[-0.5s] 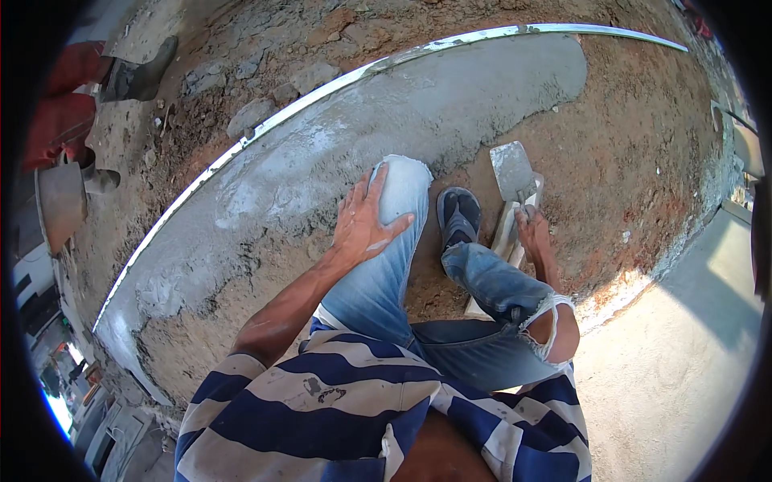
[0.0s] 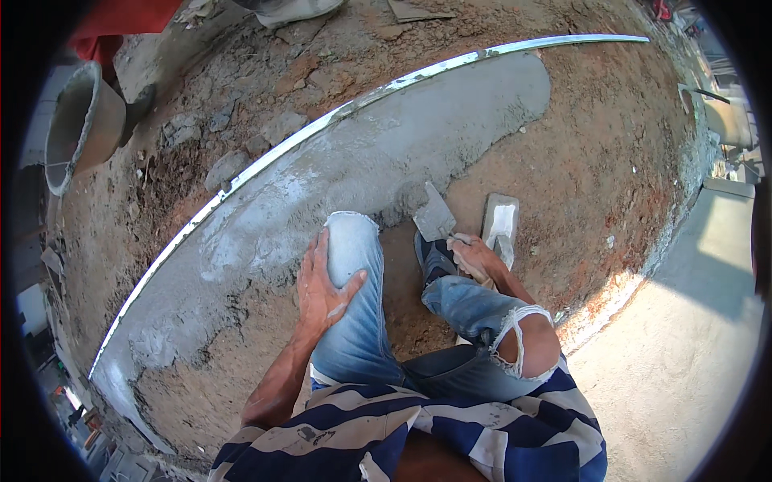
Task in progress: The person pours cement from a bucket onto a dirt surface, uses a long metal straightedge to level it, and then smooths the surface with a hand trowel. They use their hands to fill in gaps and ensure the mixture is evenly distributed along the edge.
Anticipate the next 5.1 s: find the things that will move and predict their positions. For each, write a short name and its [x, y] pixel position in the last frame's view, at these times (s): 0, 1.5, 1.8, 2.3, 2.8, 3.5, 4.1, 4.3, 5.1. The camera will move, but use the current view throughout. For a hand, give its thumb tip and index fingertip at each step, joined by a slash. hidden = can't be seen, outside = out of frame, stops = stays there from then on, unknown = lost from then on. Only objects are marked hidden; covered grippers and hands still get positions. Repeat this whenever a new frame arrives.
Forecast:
metal hand trowel with wooden handle: [438, 222] [500, 153] [475, 208] [393, 214] [228, 209] [225, 253] [219, 229] [228, 229] [222, 219]
left hand: [363, 275]/[324, 230] [349, 252]/[310, 218] unknown
right hand: [453, 243]/[456, 251] [497, 193]/[495, 196] [490, 240]/[492, 240] [430, 237]/[433, 241] [251, 222]/[256, 212] [240, 248]/[246, 235] [228, 224]/[243, 212] [238, 225]/[252, 214] [232, 210]/[236, 197]

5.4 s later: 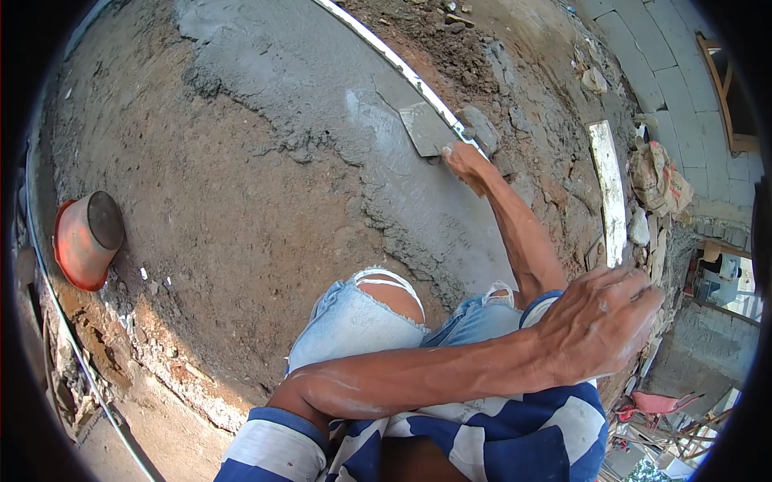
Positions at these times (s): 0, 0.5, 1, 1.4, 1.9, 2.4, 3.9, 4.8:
metal hand trowel with wooden handle: [429, 135] [387, 108] [382, 92] [377, 95] [427, 144] [357, 103] [443, 157] outside
left hand: [639, 322]/[646, 301] [640, 348]/[660, 308] [637, 327]/[654, 288] [639, 302]/[650, 270] [631, 310]/[641, 280] [633, 298]/[639, 263] [632, 328]/[635, 314] [619, 351]/[619, 338]
right hand: [442, 159]/[454, 164] [365, 121]/[364, 127] [368, 118]/[368, 118] [387, 117]/[388, 123] [439, 165]/[446, 174] [345, 132]/[349, 135] [458, 181]/[461, 187] outside

